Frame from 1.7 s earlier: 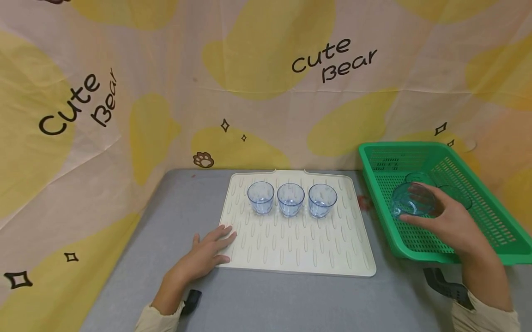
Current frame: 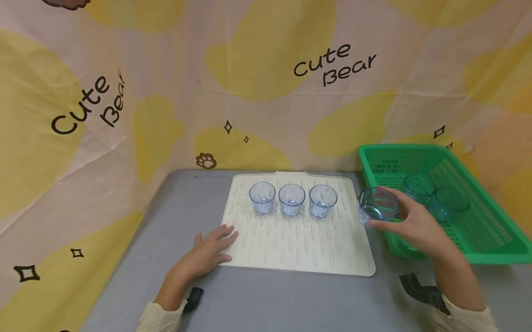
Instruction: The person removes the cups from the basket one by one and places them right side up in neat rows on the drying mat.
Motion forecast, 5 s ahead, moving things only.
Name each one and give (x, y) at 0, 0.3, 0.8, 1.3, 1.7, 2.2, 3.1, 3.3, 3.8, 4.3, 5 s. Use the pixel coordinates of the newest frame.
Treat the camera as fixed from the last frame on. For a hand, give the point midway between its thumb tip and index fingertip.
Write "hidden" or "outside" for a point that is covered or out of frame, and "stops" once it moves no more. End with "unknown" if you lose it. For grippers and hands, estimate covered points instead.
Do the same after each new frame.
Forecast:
clear blue glass cup: (378, 206) (368, 208) (341, 216) (311, 216) (284, 220) (268, 227) stops
right hand: (371, 204) (361, 206) (335, 216) (303, 216) (278, 219) (262, 226) (264, 228) (268, 229) (317, 217) (410, 191) (448, 193)

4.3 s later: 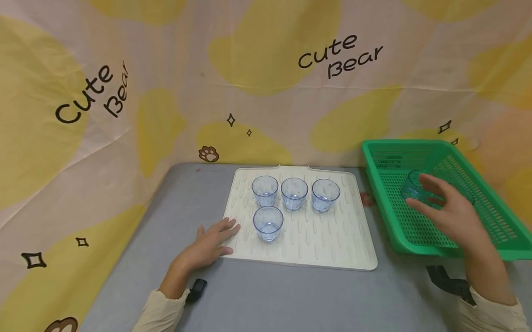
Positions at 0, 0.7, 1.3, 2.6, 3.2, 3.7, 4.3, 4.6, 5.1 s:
clear blue glass cup: (452, 200) (451, 200) (442, 205) (435, 210) (432, 208) (441, 201) (443, 200) (448, 195) (447, 194)
right hand: (413, 187) (453, 189) (442, 195) (435, 209) (429, 205) (438, 198) (439, 192) (443, 189) (444, 189)

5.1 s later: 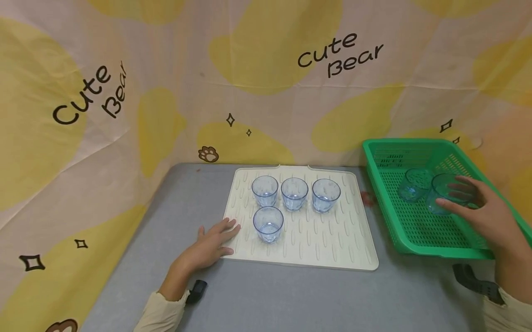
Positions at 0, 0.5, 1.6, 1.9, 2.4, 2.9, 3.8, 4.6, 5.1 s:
clear blue glass cup: (449, 193) (421, 196) (393, 199) (374, 203) (351, 210) (330, 215) (302, 227) stops
right hand: (445, 188) (420, 192) (389, 196) (368, 200) (346, 206) (324, 213) (296, 225) (296, 225) (305, 216)

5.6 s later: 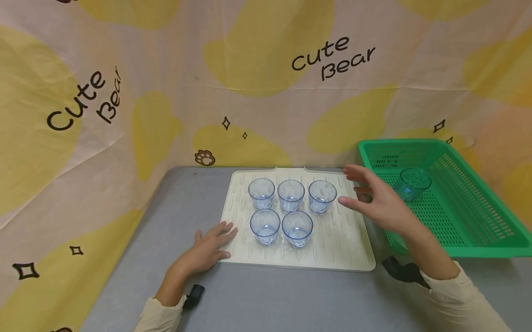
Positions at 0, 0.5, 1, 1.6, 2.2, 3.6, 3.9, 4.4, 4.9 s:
right hand: (339, 183) (385, 156) (408, 166) (411, 178) (407, 181) (406, 170) (405, 171) stops

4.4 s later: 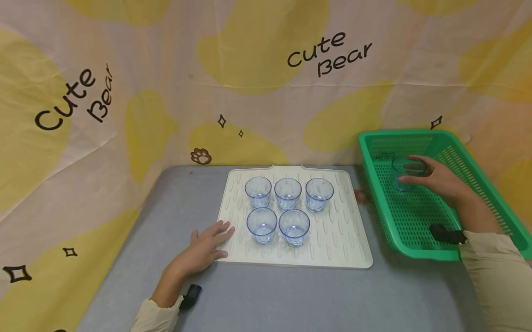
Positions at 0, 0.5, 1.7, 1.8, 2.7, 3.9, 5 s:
clear blue glass cup: (408, 173) (405, 173) (405, 184) (405, 184) (385, 198) (350, 218) (333, 226)
right hand: (401, 166) (399, 170) (397, 187) (397, 187) (376, 198) (341, 218) (326, 224)

